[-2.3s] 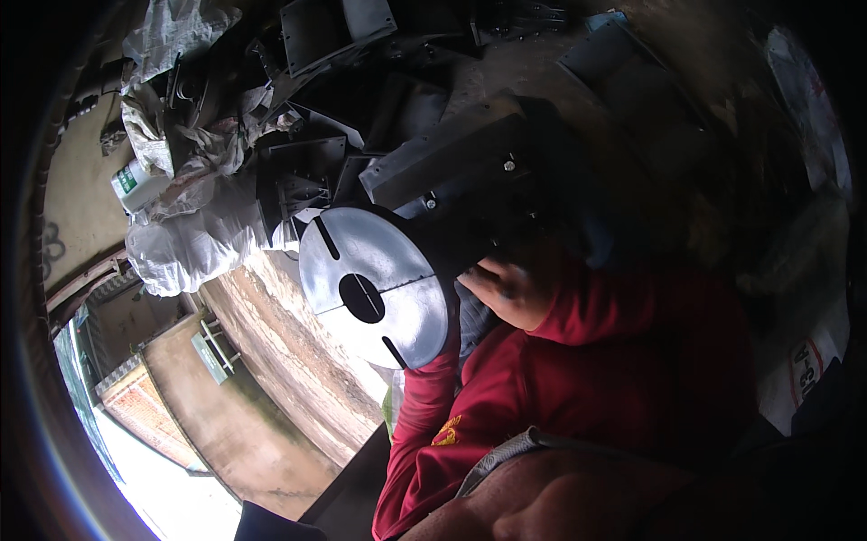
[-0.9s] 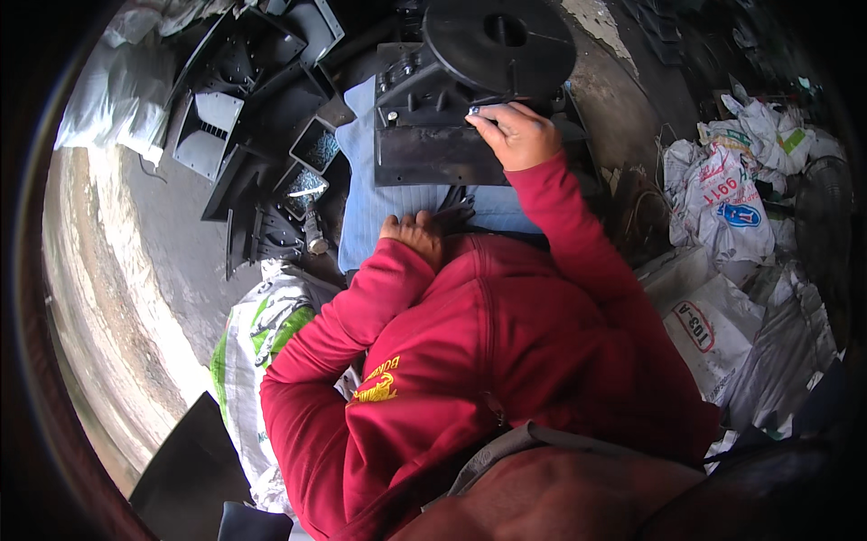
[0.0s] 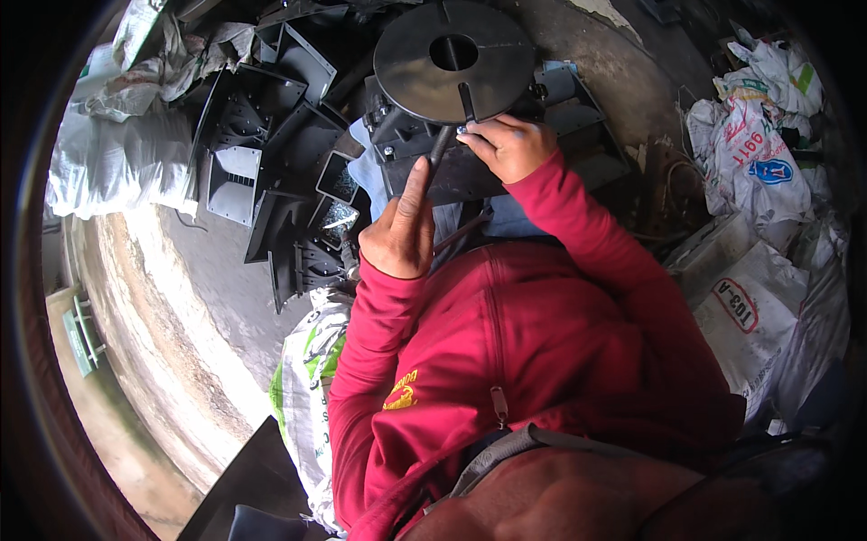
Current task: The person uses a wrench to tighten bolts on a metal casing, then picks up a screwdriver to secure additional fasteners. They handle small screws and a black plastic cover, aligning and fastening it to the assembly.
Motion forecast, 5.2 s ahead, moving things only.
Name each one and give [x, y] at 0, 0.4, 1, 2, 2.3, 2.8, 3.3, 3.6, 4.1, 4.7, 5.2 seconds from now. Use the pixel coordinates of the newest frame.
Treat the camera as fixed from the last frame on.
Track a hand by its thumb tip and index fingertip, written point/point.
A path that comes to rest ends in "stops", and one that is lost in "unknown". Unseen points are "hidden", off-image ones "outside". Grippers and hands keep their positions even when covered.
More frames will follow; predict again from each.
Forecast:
black horn assembly with round flange: [450, 108] [436, 113] [429, 109] [447, 115] [449, 113] stops
black socket driver: [439, 147] [447, 146] [425, 154] [420, 169] [407, 166] [435, 154] [419, 150] [427, 149] [402, 156] [399, 154] [415, 145]
left hand: [421, 205]/[419, 163] [422, 198]/[428, 159] [415, 199]/[419, 161] [407, 202]/[423, 162] [398, 200]/[406, 161] [404, 199]/[417, 162] [400, 192]/[403, 154] [407, 196]/[402, 159] [407, 191]/[405, 151] stops
right hand: [465, 139]/[469, 129] [459, 141]/[465, 133] [454, 144]/[461, 139] [517, 148]/[509, 72] stops

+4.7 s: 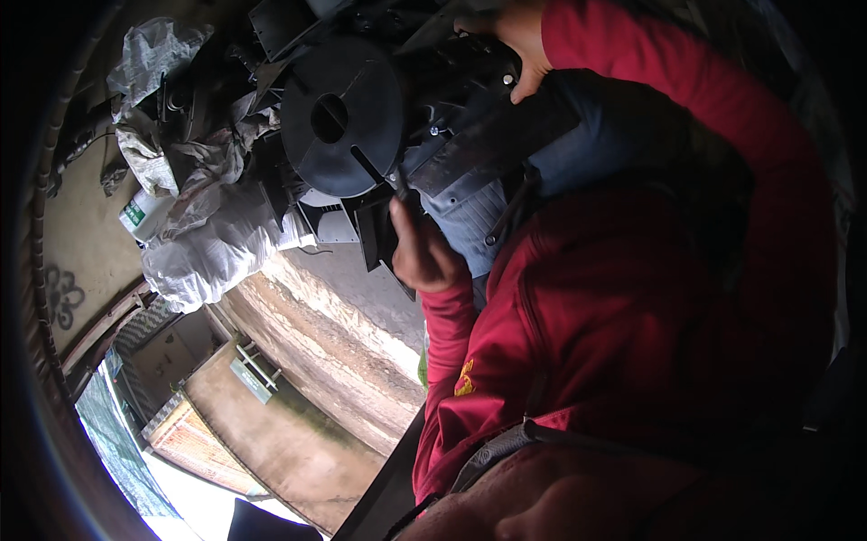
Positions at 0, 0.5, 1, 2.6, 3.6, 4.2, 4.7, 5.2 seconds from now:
black horn assembly with round flange: [427, 100] [428, 98] [426, 103] [426, 117] [401, 106] stops
black socket driver: [400, 183] [407, 168] [446, 143] [420, 166] [414, 200] [443, 180] hidden hidden
left hand: [430, 202]/[399, 178] [426, 203]/[395, 181] [440, 193]/[423, 164] [436, 210]/[415, 181] [436, 210]/[437, 210] [452, 184]/[455, 186] [408, 230]/[382, 217] [428, 212]/[418, 202]
right hand: [521, 99]/[467, 26] [522, 95]/[466, 24] [520, 99]/[466, 30] [521, 109]/[460, 34] [574, 19]/[553, 21] [417, 179]/[417, 210] [403, 169]/[406, 204] [412, 190]/[414, 206]

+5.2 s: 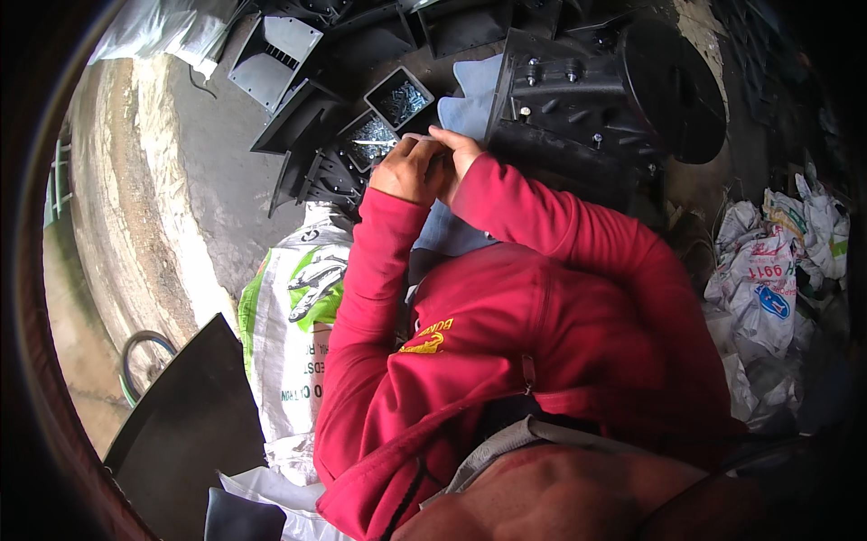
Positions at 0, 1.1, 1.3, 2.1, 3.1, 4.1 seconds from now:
black horn assembly with round flange: [599, 101] [599, 101] [599, 101] [601, 108] [521, 113] [622, 145]
cordless drill: hidden [393, 190] [393, 187] [385, 165] [400, 131] [289, 131]
handful of small screws and nuts: hidden [403, 91] [391, 116] hidden hidden hidden
left hand: [438, 163]/[440, 145] [417, 210]/[393, 212] [408, 204]/[393, 203] [395, 226]/[395, 156] [409, 186]/[445, 132] [316, 215]/[364, 156]
right hand: [434, 127]/[409, 139] [395, 87]/[387, 80] [373, 102]/[375, 109] [533, 111]/[482, 125] [512, 127]/[472, 126] [684, 251]/[661, 249]

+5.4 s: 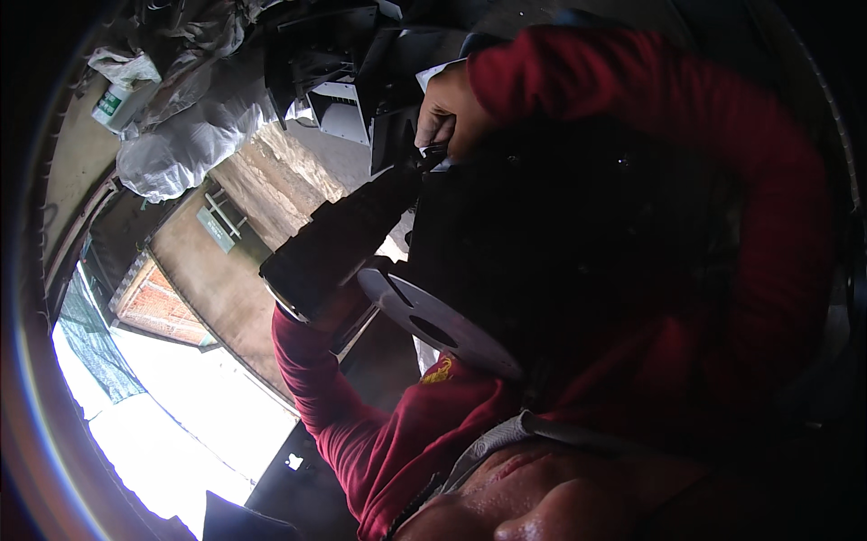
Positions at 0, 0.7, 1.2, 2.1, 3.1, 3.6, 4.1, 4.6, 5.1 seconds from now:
black horn assembly with round flange: [508, 243] [555, 204] [576, 211] [602, 197] [530, 246] [540, 266] [545, 278] [541, 285] [536, 277]
cordless drill: [332, 246] [401, 265] [518, 284] [607, 341] [484, 350] [491, 346] [498, 354] [500, 348] [515, 335]
left hand: [371, 290]/[338, 242] [415, 340]/[458, 249] [447, 359]/[533, 247] [502, 358]/[611, 240] [496, 362]/[516, 349] [504, 338]/[509, 318] [497, 343]/[506, 327] [512, 337]/[502, 314] [518, 330]/[535, 305]
right hand: [460, 160]/[426, 151] [615, 133]/[602, 106] [608, 128]/[600, 106] [597, 129]/[582, 110] [580, 190]/[573, 174] [567, 208]/[562, 192] [559, 217]/[558, 209] [557, 220]/[558, 218] [563, 213]/[563, 202]

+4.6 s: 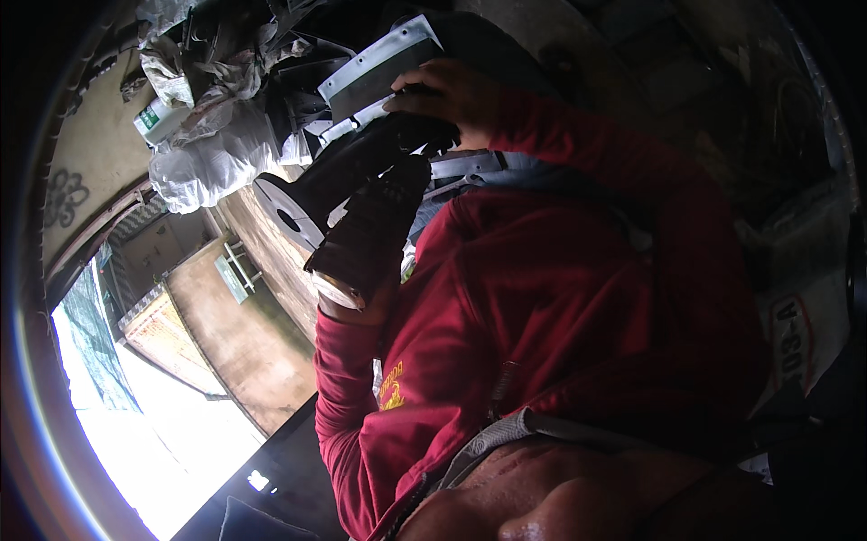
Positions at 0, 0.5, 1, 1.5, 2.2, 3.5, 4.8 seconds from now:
black horn assembly with round flange: [368, 146] [373, 145] [376, 118] [432, 91] [458, 70] [408, 120] [408, 110]
cordless drill: [366, 237] [374, 230] [343, 247] [303, 269] [387, 206] stops
left hand: [389, 241]/[379, 220] [394, 235]/[399, 200] [405, 233]/[398, 201] [346, 270]/[362, 250] [429, 196]/[443, 181] [447, 160]/[445, 163] [409, 180]/[396, 166]
right hand: [426, 144]/[388, 111] [435, 142]/[392, 101] [456, 114]/[403, 77] [470, 25]/[442, 5] [445, 21]/[449, 27] [430, 121]/[394, 102] [410, 139]/[397, 150]

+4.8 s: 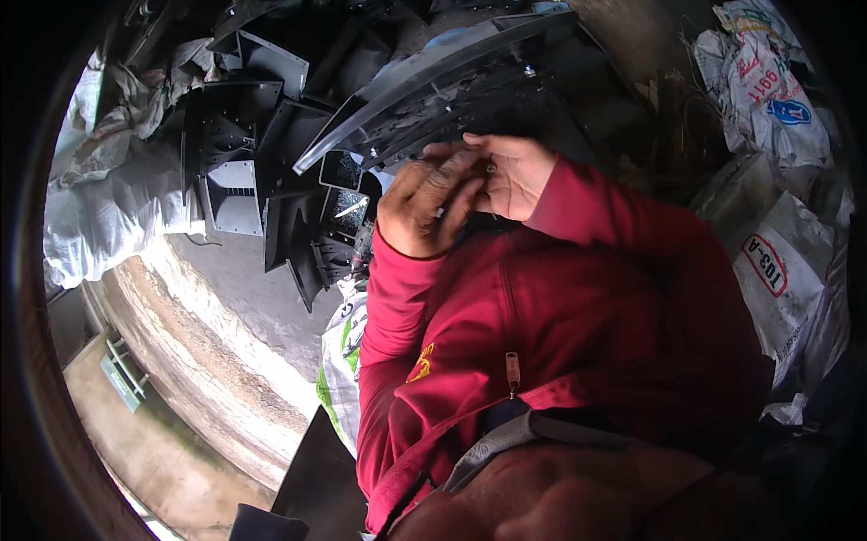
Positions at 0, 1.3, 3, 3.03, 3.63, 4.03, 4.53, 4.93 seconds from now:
left hand: [466, 185]/[466, 162] [433, 134]/[432, 109] [469, 147]/[449, 116] [470, 147]/[450, 116] unknown
right hand: [467, 135]/[430, 154] [483, 120]/[479, 104] [490, 135]/[465, 106] [489, 135]/[464, 106] [486, 127]/[460, 101] [487, 127]/[463, 99] stops

